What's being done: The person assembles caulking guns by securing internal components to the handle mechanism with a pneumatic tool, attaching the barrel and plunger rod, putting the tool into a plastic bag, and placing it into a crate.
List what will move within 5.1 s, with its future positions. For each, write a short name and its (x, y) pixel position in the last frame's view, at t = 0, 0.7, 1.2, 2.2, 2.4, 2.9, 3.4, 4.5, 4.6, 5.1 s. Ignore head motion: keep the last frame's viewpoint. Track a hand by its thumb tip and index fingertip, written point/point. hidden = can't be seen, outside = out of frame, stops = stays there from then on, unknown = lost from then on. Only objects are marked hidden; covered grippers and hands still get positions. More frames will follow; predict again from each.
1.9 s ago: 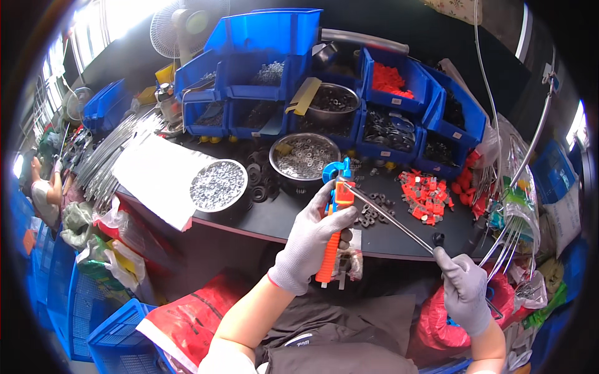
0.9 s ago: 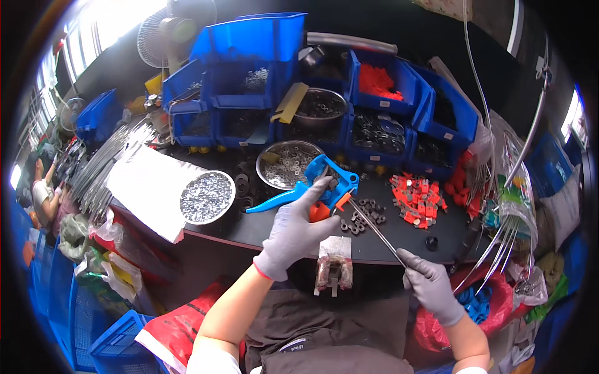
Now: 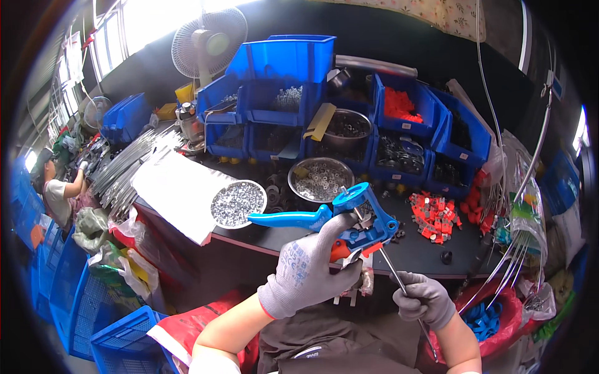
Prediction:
blue and orange caulking gun handle: (344, 221) (338, 305) (335, 310) (340, 295) stops
steel plunger rod: (398, 279) (342, 289) (356, 279) stops
blue plastic ring cap: hidden hidden hidden (450, 260) (426, 249) (418, 247) (418, 247) (422, 237) stops
bunch of steel springs: (289, 96) (289, 96) (289, 96) (289, 96) hidden hidden hidden (266, 95) (292, 117) (368, 217)
left hand: (357, 263)/(351, 213) (342, 322)/(346, 309) (321, 317)/(322, 320) (283, 108)/(273, 104) unknown
right hand: (408, 286)/(389, 274) (335, 309)/(337, 306) (484, 327)/(489, 324) (453, 261)/(452, 259) (431, 250)/(430, 250) (424, 249)/(423, 248) (421, 250)/(423, 248) (420, 244)/(435, 227) (380, 249)/(382, 231) (364, 226)/(364, 211)

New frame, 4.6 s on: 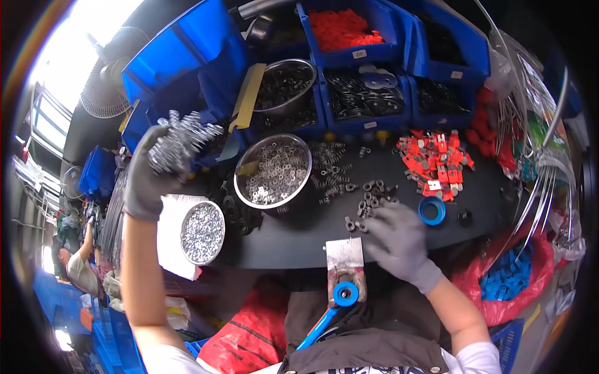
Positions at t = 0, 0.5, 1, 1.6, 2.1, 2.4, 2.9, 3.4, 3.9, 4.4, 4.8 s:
bunch of steel springs: (183, 142) (333, 224) stops
small steel spring: hidden hidden hidden (368, 231) (373, 223) (382, 180) (355, 224) (371, 211) (350, 292) hidden hidden
black ring washer: hidden hidden hidden (267, 217) (269, 234) (277, 227) (330, 239) (318, 210) (324, 281) (331, 301) (343, 302)
left hand: (175, 152)/(177, 133) (340, 230)/(330, 210) (338, 262)/(311, 217) (271, 227)/(262, 219) (273, 230)/(271, 219) (275, 232)/(271, 223) (323, 238)/(341, 224) (316, 207)/(323, 200) (316, 274)/(325, 264) (326, 290)/(335, 282) (351, 299)/(343, 271)
right hand: (375, 243)/(372, 222) (352, 205)/(348, 186) (371, 242)/(368, 230) (373, 237)/(370, 228) (376, 226)/(374, 218) (381, 183)/(384, 173) (369, 218)/(361, 223) (372, 220)/(374, 209) (350, 297)/(356, 287) (350, 300)/(354, 283) (428, 228)/(427, 217)

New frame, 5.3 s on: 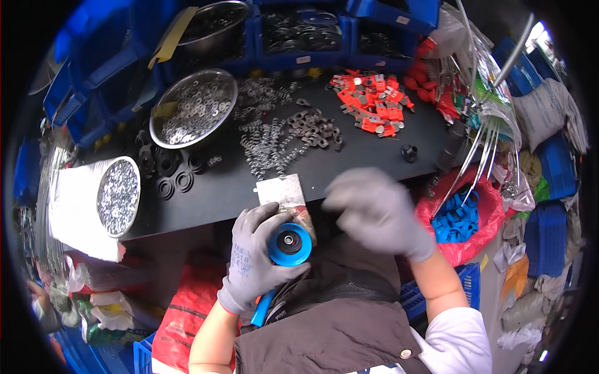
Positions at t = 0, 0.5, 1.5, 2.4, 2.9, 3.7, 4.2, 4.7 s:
blue plastic ring cap: (289, 245) (293, 235) (289, 236) (298, 239) stops
black round nut with holes: (409, 153) (408, 158) (297, 231) (293, 234) stops
black pneumatic driver: (451, 150) (451, 150) (451, 150) (451, 150) (454, 176) (369, 220) (291, 236) (339, 244)
left hand: (305, 263)/(290, 214) (314, 251)/(297, 207) (318, 248)/(299, 204) (307, 250)/(293, 212) (314, 244)/(298, 204) (319, 247)/(304, 207) stops
right hand: (350, 214)/(338, 202) (404, 163)/(404, 136) (309, 249)/(295, 237) (433, 143)/(479, 136) (443, 173)/(443, 148) (370, 251)/(344, 157) (291, 253)/(287, 182) (314, 246)/(312, 189)

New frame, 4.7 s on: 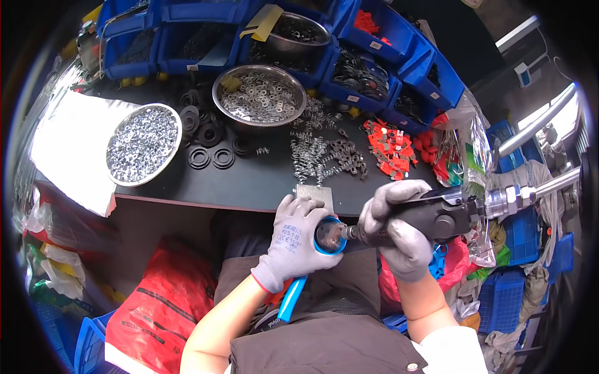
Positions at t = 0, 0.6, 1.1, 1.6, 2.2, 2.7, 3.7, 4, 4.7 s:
black pneumatic driver: (426, 217) (423, 220) (413, 201) (428, 216) (412, 198) (421, 213) (367, 155) (435, 218) (385, 160)
right hand: (391, 227)/(394, 190) (379, 227)/(380, 189) (389, 210)/(381, 170) (390, 217)/(398, 186) (368, 210)/(364, 164) (377, 220)/(378, 179) (324, 185)/(324, 148) (409, 220)/(411, 182) (340, 184)/(338, 150)

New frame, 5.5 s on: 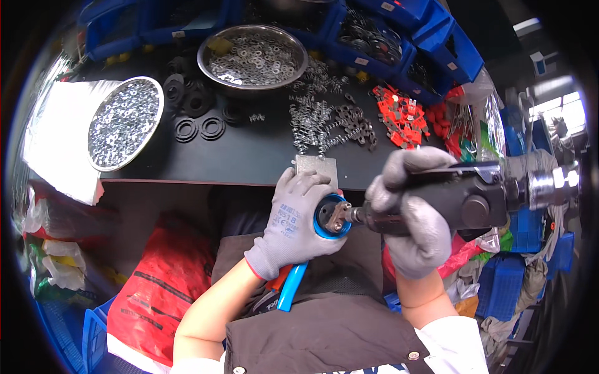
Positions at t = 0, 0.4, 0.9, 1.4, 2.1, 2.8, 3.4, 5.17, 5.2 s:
steel plunger rod: hidden hidden hidden hidden hidden hidden (290, 228) (388, 204) (388, 204)
black pneumatic driver: (451, 199) (454, 197) (439, 185) (442, 194) (435, 201) (447, 184) hidden hidden hidden
left hand: (339, 233)/(334, 191) (340, 230)/(335, 192) (337, 235)/(334, 193) (337, 235)/(336, 194) (334, 238)/(339, 198) (333, 238)/(336, 198) (334, 229)/(336, 196) (332, 160)/(354, 150) (346, 187)/(371, 179)
right hand: (402, 201)/(402, 141) (394, 208)/(397, 152) (382, 187)/(386, 143) (373, 200)/(384, 157) (416, 197)/(427, 195) (268, 228)/(270, 217) (260, 230)/(262, 218) (429, 129)/(438, 125) (432, 127)/(440, 124)

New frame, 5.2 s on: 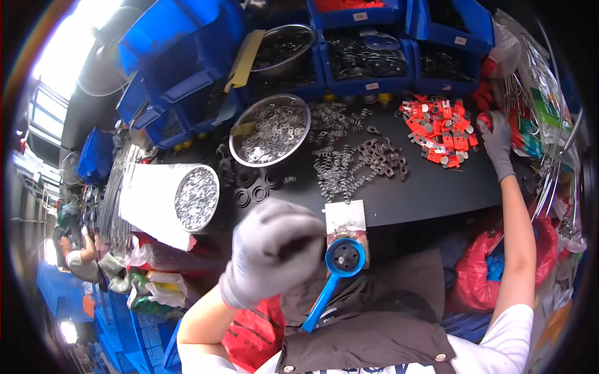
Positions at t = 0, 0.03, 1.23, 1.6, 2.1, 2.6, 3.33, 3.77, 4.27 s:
blue and orange caulking gun handle: (334, 279) (334, 279) (334, 279) (334, 279) (334, 279) (334, 279) (334, 279) (334, 279) (352, 293)
steel plunger rod: (342, 260) (342, 260) (342, 260) (342, 260) (364, 254) (372, 252) (403, 227) (347, 222) (267, 187)
red plunger disc: (484, 122) (485, 119) (346, 264) (346, 260) (351, 267) (371, 252) (456, 195) (372, 161) (199, 117)
small silver nut: hidden hidden (183, 206) (216, 220) (347, 265) (374, 252) (466, 188) hidden hidden
left hand: (304, 224)/(312, 217) (314, 246)/(324, 241) (188, 205)/(185, 202) (294, 250)/(291, 234) (329, 287)/(345, 275) (338, 230)/(337, 220) (342, 233)/(335, 221) (343, 229)/(336, 217) (353, 245)/(351, 229)
right hand: (477, 120)/(484, 111) (478, 118)/(487, 109) (351, 294)/(336, 245) (337, 285)/(339, 243) (359, 284)/(351, 253) (434, 243)/(407, 251) (352, 273)/(357, 229) (334, 233)/(343, 215) (553, 293)/(555, 285)

